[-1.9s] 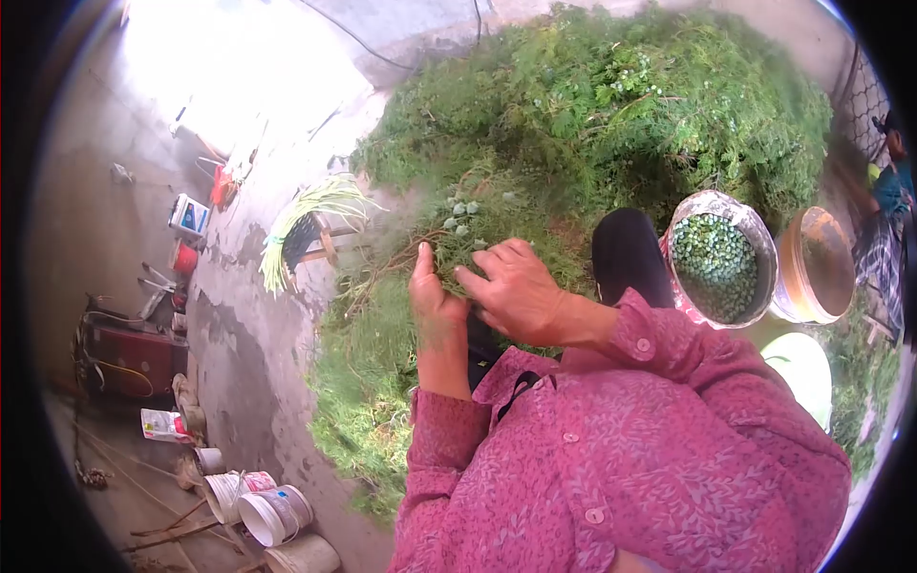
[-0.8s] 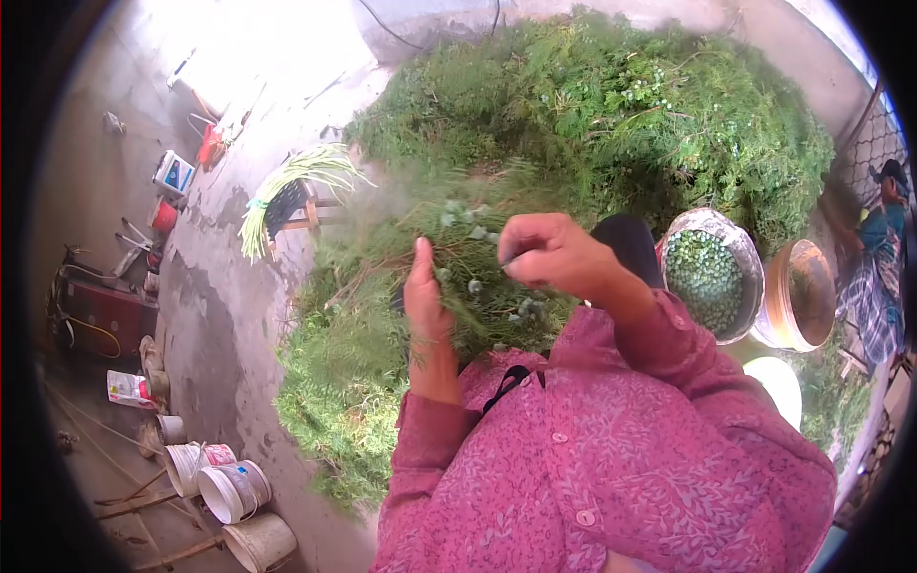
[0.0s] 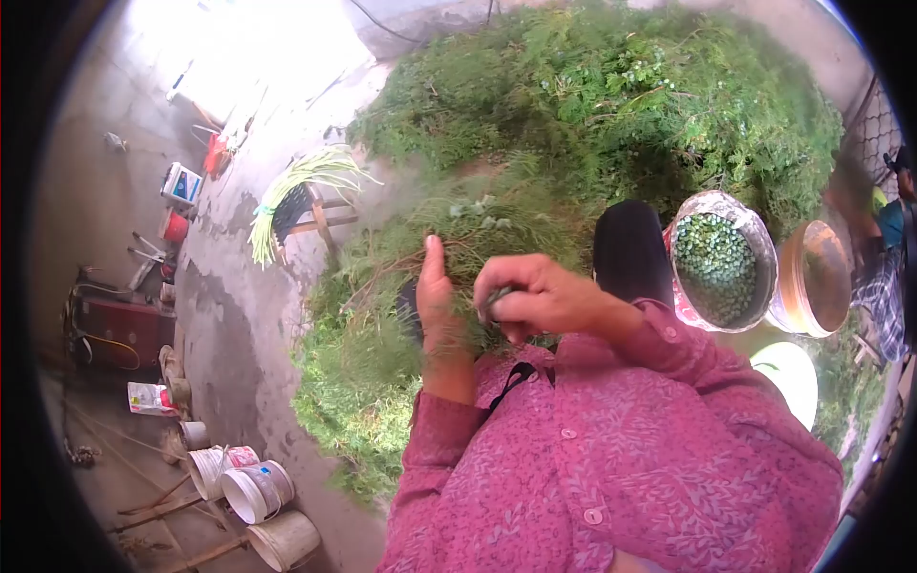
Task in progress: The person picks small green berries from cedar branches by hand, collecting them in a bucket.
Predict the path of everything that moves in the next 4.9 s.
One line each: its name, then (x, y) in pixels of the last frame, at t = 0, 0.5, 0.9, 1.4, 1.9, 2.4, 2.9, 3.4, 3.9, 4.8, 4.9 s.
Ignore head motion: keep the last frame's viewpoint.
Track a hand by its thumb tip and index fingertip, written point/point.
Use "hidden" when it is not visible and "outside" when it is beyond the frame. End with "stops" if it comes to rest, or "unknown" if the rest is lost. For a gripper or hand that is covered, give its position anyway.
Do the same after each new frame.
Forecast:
large cedar branch: (444, 265) (446, 268) (459, 259) (493, 255) (466, 261) (417, 259) (394, 286) (377, 300) (335, 310) stops
left hand: (435, 238)/(468, 233) (430, 242)/(463, 227) (420, 241)/(454, 224) (462, 233)/(496, 221) (403, 247)/(419, 223) (339, 264)/(345, 234) (323, 302)/(334, 272) (307, 310)/(325, 277) (285, 325)/(306, 284) (301, 315)/(320, 288) (295, 321)/(314, 293)
right hand: (502, 308)/(488, 304) (493, 279)/(506, 263) (559, 219)/(545, 218) (579, 236)/(573, 237) (736, 252)/(745, 235) (721, 289)/(727, 274) (677, 262)/(681, 234) (475, 365)/(452, 334) (395, 364)/(390, 326) (401, 309)/(402, 318) (401, 311)/(401, 321)

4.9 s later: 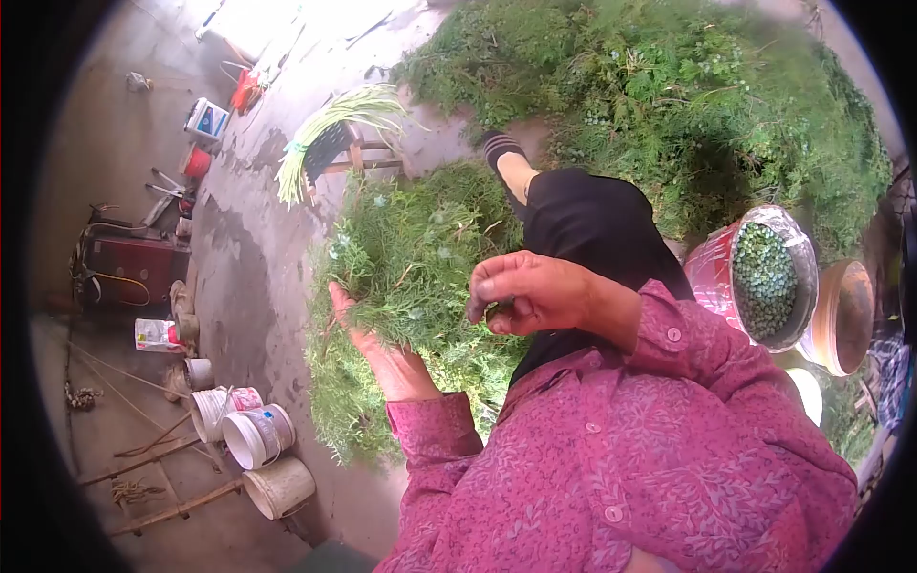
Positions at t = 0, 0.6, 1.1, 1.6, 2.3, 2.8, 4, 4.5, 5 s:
large cedar branch: (384, 279) (404, 262) (408, 252) (399, 247) (399, 242) (392, 241) (352, 254) (353, 250) (368, 248)
left hand: (333, 282)/(357, 249) (354, 258)/(382, 224) (347, 247)/(370, 217) (339, 250)/(365, 213) (340, 244)/(369, 206) (330, 267)/(339, 229) (281, 282)/(281, 260) (297, 280)/(307, 254) (296, 272)/(318, 233)
right hand: (480, 292)/(478, 303) (459, 317)/(469, 305) (774, 240)/(780, 225) (551, 285)/(543, 262) (499, 300)/(487, 281) (556, 250)/(548, 250) (539, 219)/(529, 239) (493, 279)/(506, 258) (533, 242)/(521, 247)

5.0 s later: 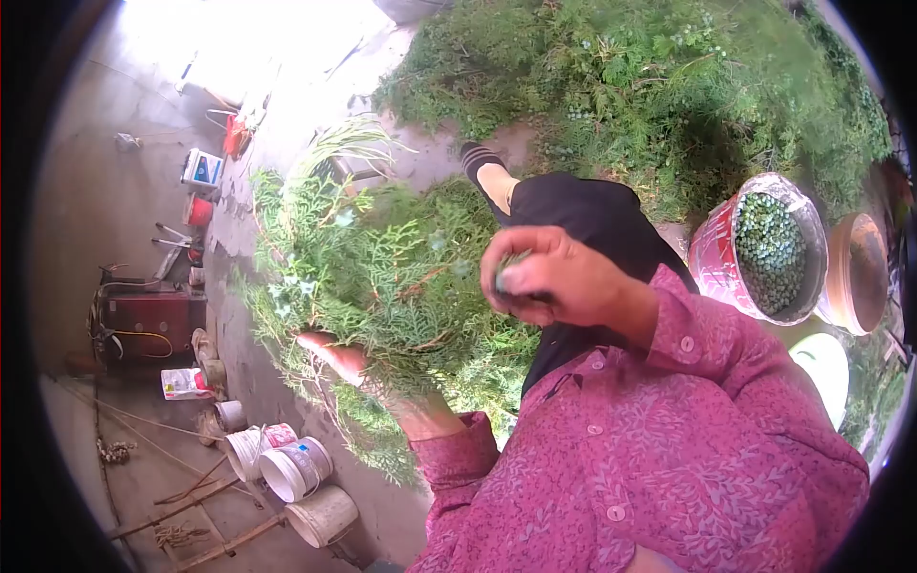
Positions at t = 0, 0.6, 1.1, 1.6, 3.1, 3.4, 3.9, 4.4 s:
large cedar branch: (355, 298) (374, 291) (392, 295) (379, 304) (372, 308) (366, 309) (396, 280) (384, 295)
left hand: (291, 333)/(310, 288) (341, 319)/(349, 297) (345, 312)/(365, 270) (315, 323)/(331, 284) (327, 329)/(321, 298) (312, 338)/(332, 299) (329, 312)/(360, 272) (331, 323)/(355, 288)
right hand: (499, 277)/(489, 285) (467, 302)/(481, 275) (491, 325)/(494, 334) (506, 249)/(503, 254) (512, 314)/(507, 304) (784, 184)/(780, 172) (622, 221)/(629, 194) (485, 270)/(499, 242)

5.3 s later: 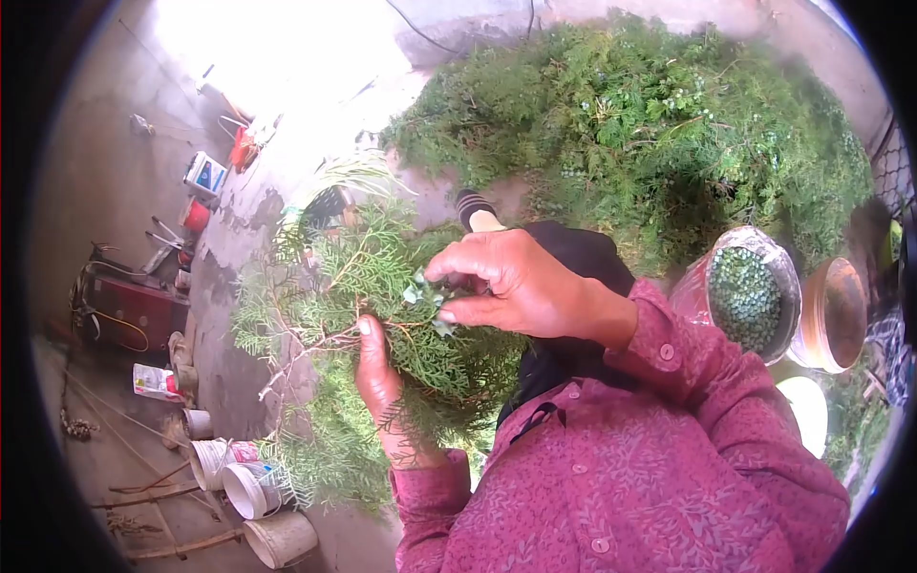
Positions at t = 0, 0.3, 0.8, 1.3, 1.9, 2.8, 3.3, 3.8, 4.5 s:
large cedar branch: (365, 322) (364, 317) (357, 318) (354, 317) (381, 328) (398, 343) (423, 384) (455, 386) (350, 351)
left hand: (355, 318)/(377, 295) (362, 308)/(380, 298) (350, 304)/(373, 297) (376, 305)/(364, 303) (348, 314)/(367, 300) (355, 358)/(372, 340) (378, 415)/(391, 372) (490, 421)/(485, 358) (296, 373)/(311, 328)
right hand: (456, 313)/(443, 282) (451, 322)/(450, 295) (492, 253)/(484, 260) (423, 303)/(439, 252) (560, 199)/(550, 194) (725, 299)/(727, 278) (836, 417)/(838, 354) (593, 432)/(602, 399) (769, 282)/(775, 270)

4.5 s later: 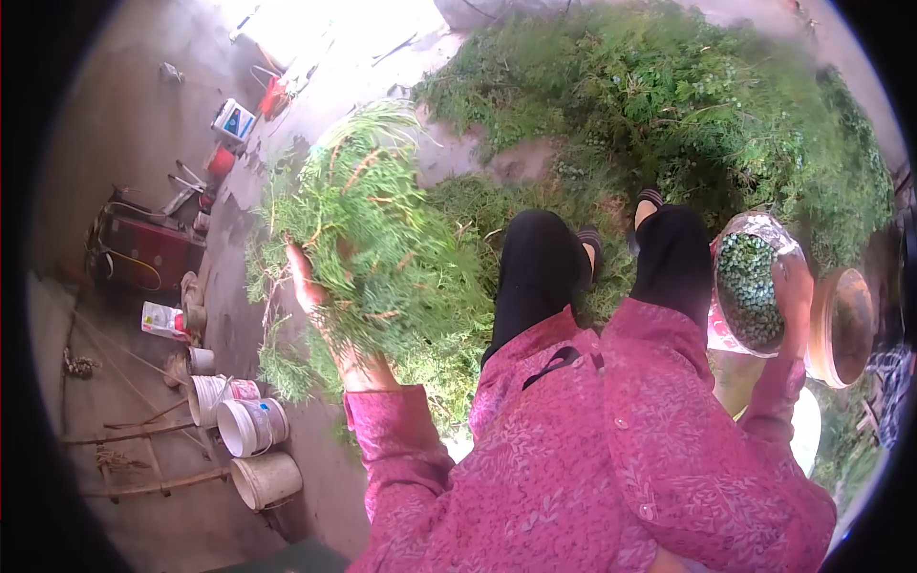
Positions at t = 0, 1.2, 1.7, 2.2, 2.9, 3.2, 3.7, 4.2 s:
left hand: (295, 259)/(319, 229) (347, 265)/(365, 266) (397, 222)/(411, 226) (473, 142)/(485, 145) (434, 141)/(454, 138) (439, 144)/(462, 138) (439, 138)/(462, 133) (460, 135)/(476, 135)
right hand: (779, 264)/(785, 254) (726, 260)/(730, 243) (642, 218)/(645, 206) (544, 247)/(543, 245) (543, 260)/(543, 261) (576, 249)/(580, 249) (580, 244)/(581, 246) (573, 188)/(574, 187)

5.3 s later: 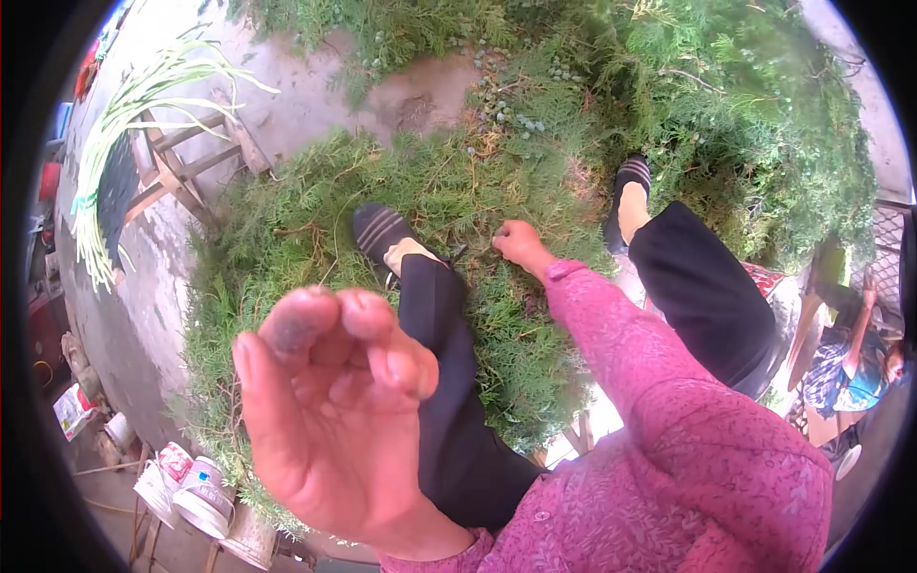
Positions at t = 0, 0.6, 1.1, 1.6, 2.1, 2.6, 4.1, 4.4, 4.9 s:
tiny cedar sprig: hidden (735, 239) (791, 413) (750, 499) hidden hidden hidden hidden hidden
left hand: (230, 341)/(299, 282) (224, 308)/(273, 274) (750, 398)/(746, 351) (745, 507)/(745, 499) (659, 477)/(672, 441) (585, 348)/(584, 302) (707, 406)/(691, 401) (724, 410)/(713, 403) (720, 391)/(717, 363)
right hand: (504, 236)/(508, 233) (763, 229)/(754, 232) (822, 395)/(810, 394) (816, 483)/(810, 481) (806, 381)/(802, 353) (594, 328)/(593, 320) (730, 434)/(736, 411) (707, 425)/(722, 402) (747, 408)/(737, 382)

